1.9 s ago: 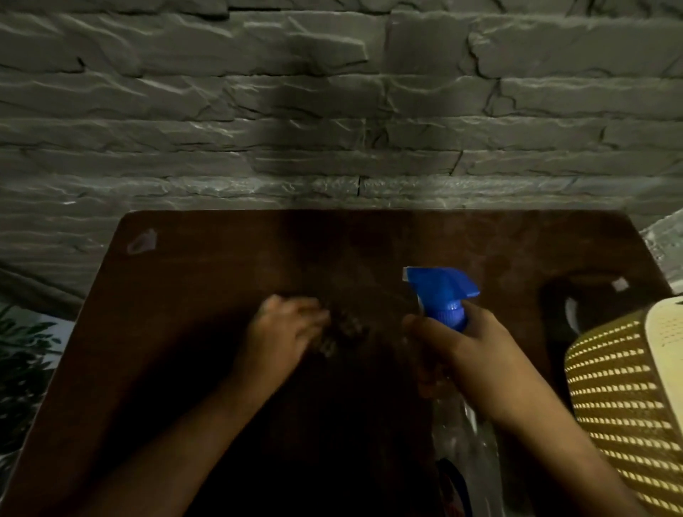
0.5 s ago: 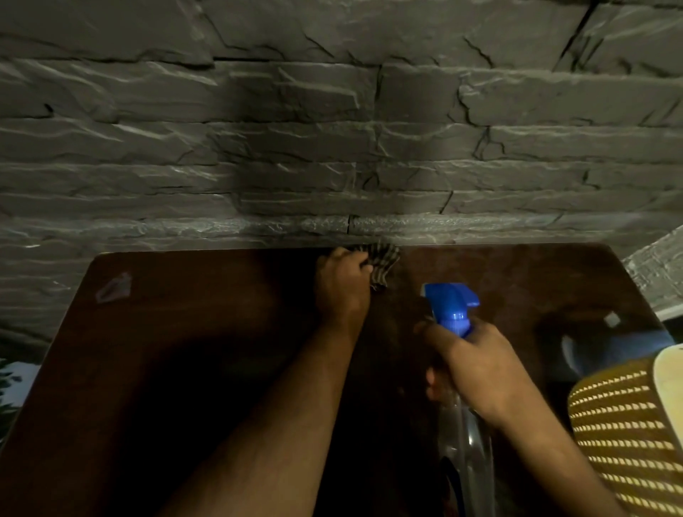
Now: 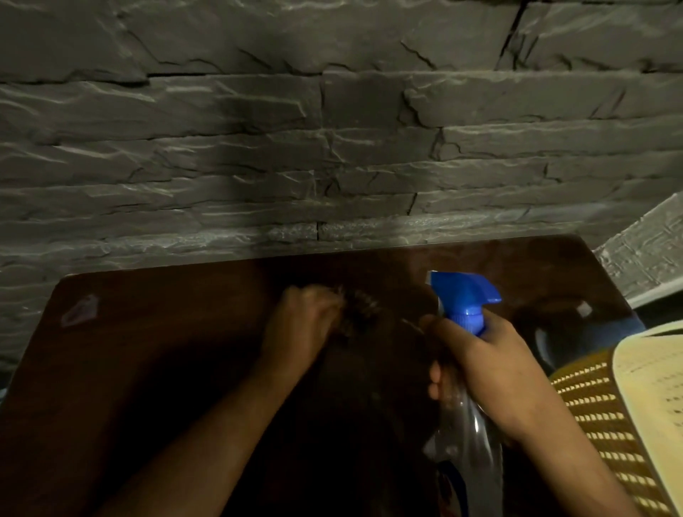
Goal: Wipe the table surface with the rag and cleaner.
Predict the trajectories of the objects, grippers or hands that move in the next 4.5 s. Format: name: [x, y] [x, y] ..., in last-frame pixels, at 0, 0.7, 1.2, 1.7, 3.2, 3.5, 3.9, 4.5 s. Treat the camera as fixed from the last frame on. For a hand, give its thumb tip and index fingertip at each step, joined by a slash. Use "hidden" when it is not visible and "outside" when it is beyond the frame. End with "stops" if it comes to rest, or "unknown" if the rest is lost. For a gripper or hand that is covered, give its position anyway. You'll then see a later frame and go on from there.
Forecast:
striped rag: [354, 311] [389, 341] [342, 403] [348, 427] [333, 477] outside [378, 467] outside
clear spray bottle with blue nozzle: [464, 405] [462, 421] [446, 446] [457, 475] outside outside outside outside
left hand: [331, 300]/[336, 288] [362, 342]/[373, 329] [313, 388]/[325, 373] [327, 426]/[340, 408] [300, 454]/[307, 432] outside [355, 461]/[355, 435] outside
right hand: [422, 322]/[427, 329] [431, 333]/[432, 338] [389, 368]/[398, 370] [397, 404]/[404, 402] outside outside outside outside

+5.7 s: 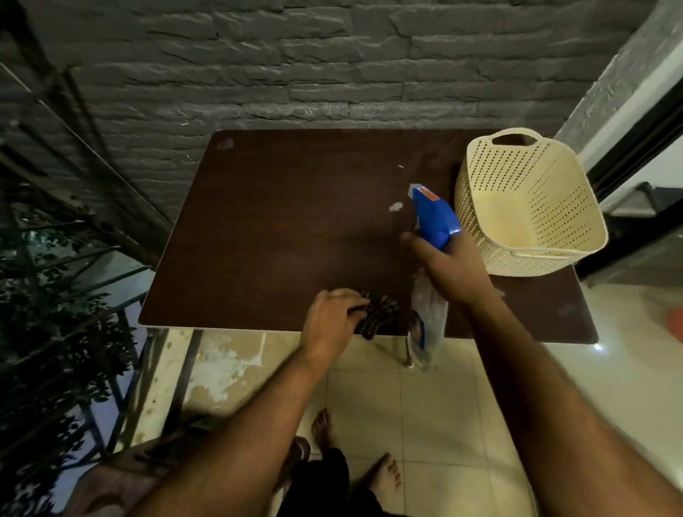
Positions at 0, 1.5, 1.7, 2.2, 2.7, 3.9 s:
striped rag: [374, 314] [430, 311] [436, 310] [440, 318] stops
clear spray bottle with blue nozzle: [430, 279] [533, 273] [528, 273] [525, 280] stops
cream perforated plastic basket: [527, 205] [527, 205] [527, 205] [527, 205] [514, 207] [245, 147]
left hand: [363, 310]/[366, 297] [447, 307]/[438, 292] [460, 282]/[442, 267] [497, 201]/[455, 189] [476, 219]/[472, 205] [177, 143]/[188, 131]
right hand: [404, 237]/[413, 235] [539, 259]/[544, 218] [547, 279]/[545, 212] [588, 212]/[594, 173] [592, 227]/[587, 205] [275, 152]/[284, 133]

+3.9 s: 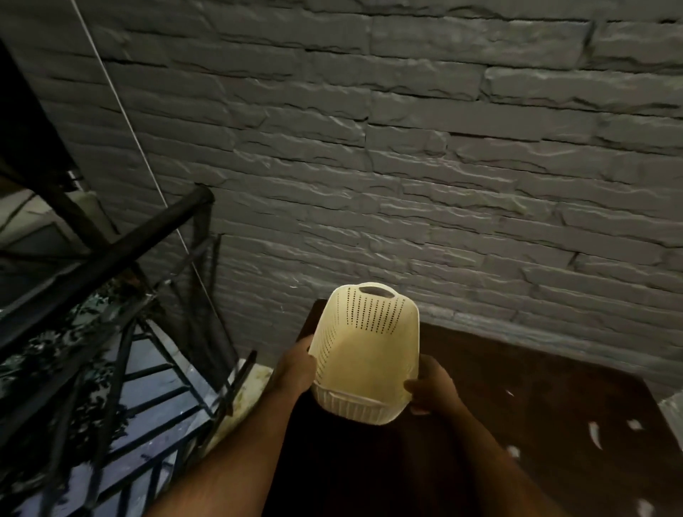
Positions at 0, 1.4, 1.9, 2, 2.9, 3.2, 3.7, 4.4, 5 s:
striped rag: outside outside outside outside outside outside outside [450, 381] [453, 343]
clear spray bottle with blue nozzle: outside outside outside outside outside outside outside [603, 470] [653, 467]
cream perforated plastic basket: [364, 353] [342, 331] [323, 321] stops
left hand: [310, 351]/[320, 335] [315, 322]/[307, 309] [470, 359]/[463, 341] [508, 383]/[500, 363] outside outside outside [474, 354]/[474, 373] [475, 337]/[474, 347]
right hand: [405, 385]/[412, 359] [378, 345]/[397, 330] [551, 342]/[559, 336] [610, 367]/[619, 362] outside outside outside [582, 402]/[583, 396] [622, 399]/[621, 399]

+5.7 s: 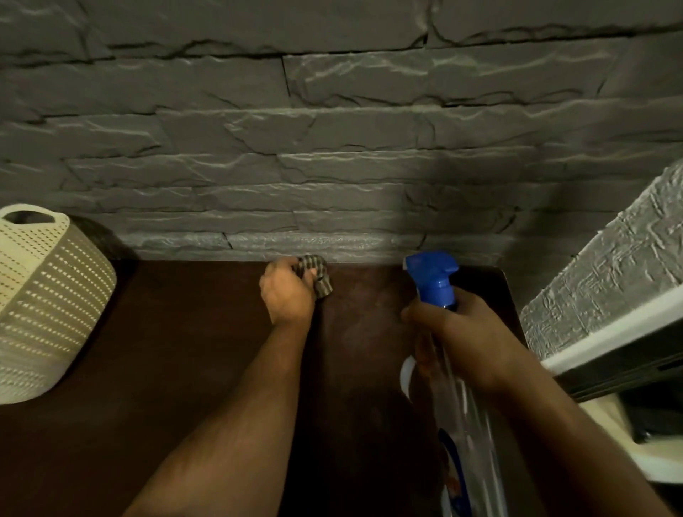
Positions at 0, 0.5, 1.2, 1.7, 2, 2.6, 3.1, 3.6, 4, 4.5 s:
striped rag: [313, 274] [322, 274] [298, 277] [362, 277] [361, 285] [430, 320] [422, 308] [446, 282] [499, 283] [537, 291]
clear spray bottle with blue nozzle: [454, 394] [439, 385] [444, 388] [484, 417] [500, 418] [505, 430] [547, 433] [544, 418] [596, 426] [622, 436]
left hand: [314, 269]/[298, 261] [321, 277]/[306, 277] [291, 274]/[276, 278] [368, 278]/[353, 278] [353, 278]/[338, 281] [418, 312]/[405, 306] [402, 291]/[386, 292] [435, 272]/[416, 272] [482, 271]/[467, 276] [514, 283]/[499, 284]
right hand: [403, 313]/[409, 313] [391, 310]/[396, 308] [400, 322]/[403, 316] [435, 331]/[437, 324] [451, 336]/[454, 329] [457, 341]/[460, 335] [503, 347]/[505, 334] [501, 332]/[502, 320] [560, 335]/[561, 327] [592, 347]/[594, 340]

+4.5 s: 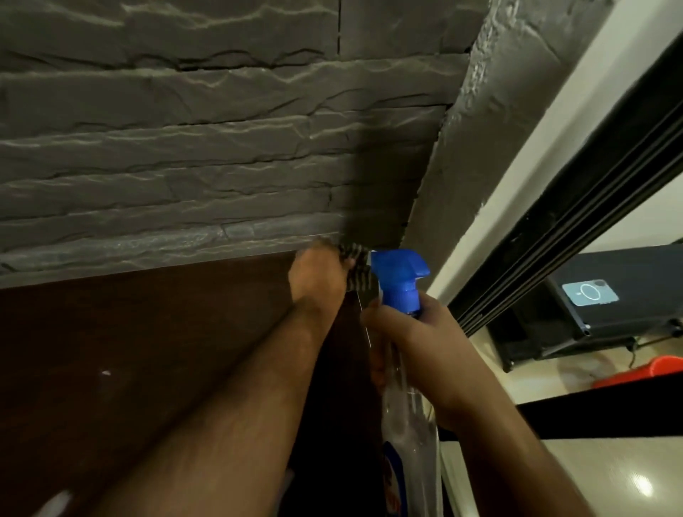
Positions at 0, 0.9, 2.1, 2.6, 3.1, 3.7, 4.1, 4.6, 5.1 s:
striped rag: [356, 267] [309, 294] [324, 350] [198, 312] [140, 343] [108, 395] [113, 418] [92, 339] [93, 372]
clear spray bottle with blue nozzle: [407, 397] [378, 412] [385, 450] [317, 442] [193, 454] outside outside outside outside
left hand: [348, 261]/[338, 264] [299, 285]/[294, 279] [317, 336]/[318, 325] [187, 305]/[181, 303] [126, 340]/[122, 337] [89, 389]/[95, 381] [96, 408]/[107, 390] [76, 332]/[70, 337] [75, 366]/[65, 359]
right hand: [360, 319]/[367, 311] [329, 329]/[338, 319] [334, 356]/[344, 342] [256, 351]/[266, 332] [131, 366]/[148, 349] [3, 424]/[34, 403] outside/[36, 444] outside outside

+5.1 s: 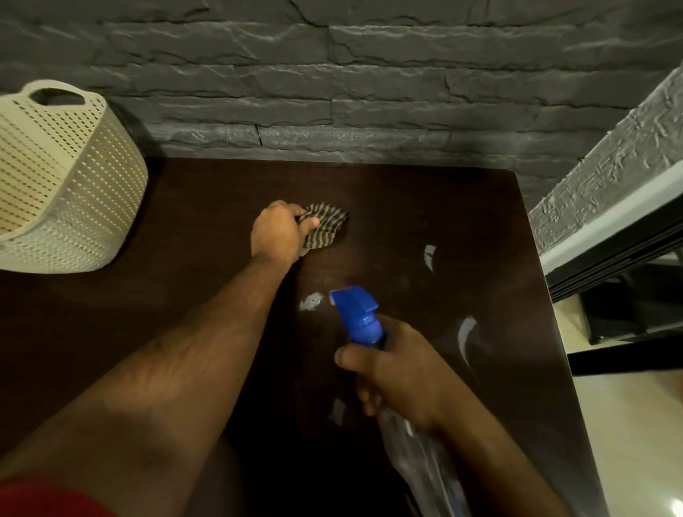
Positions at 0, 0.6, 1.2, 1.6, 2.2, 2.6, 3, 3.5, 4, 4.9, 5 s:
striped rag: [321, 226] [361, 268] [319, 271] [323, 297] [327, 243] [316, 251] [332, 288] [323, 311] [339, 330] [358, 373] [403, 420]
clear spray bottle with blue nozzle: [403, 426] [438, 361] [454, 344] [452, 361] [477, 400] [455, 369] [453, 421] outside outside outside outside
left hand: [316, 217]/[302, 213] [354, 262]/[347, 255] [316, 263]/[309, 258] [316, 290]/[310, 284] [321, 239]/[308, 240] [305, 244]/[293, 247] [321, 282]/[311, 279] [319, 295]/[310, 290] [327, 322]/[316, 316] [357, 372]/[343, 364] [397, 416]/[381, 406]
right hand: [338, 357]/[341, 339] [394, 285]/[399, 274] [410, 276]/[412, 267] [403, 288]/[406, 279] [424, 315]/[428, 307] [411, 282]/[410, 274] [404, 321]/[412, 310] [419, 385]/[429, 370] [421, 484]/[428, 459] outside outside

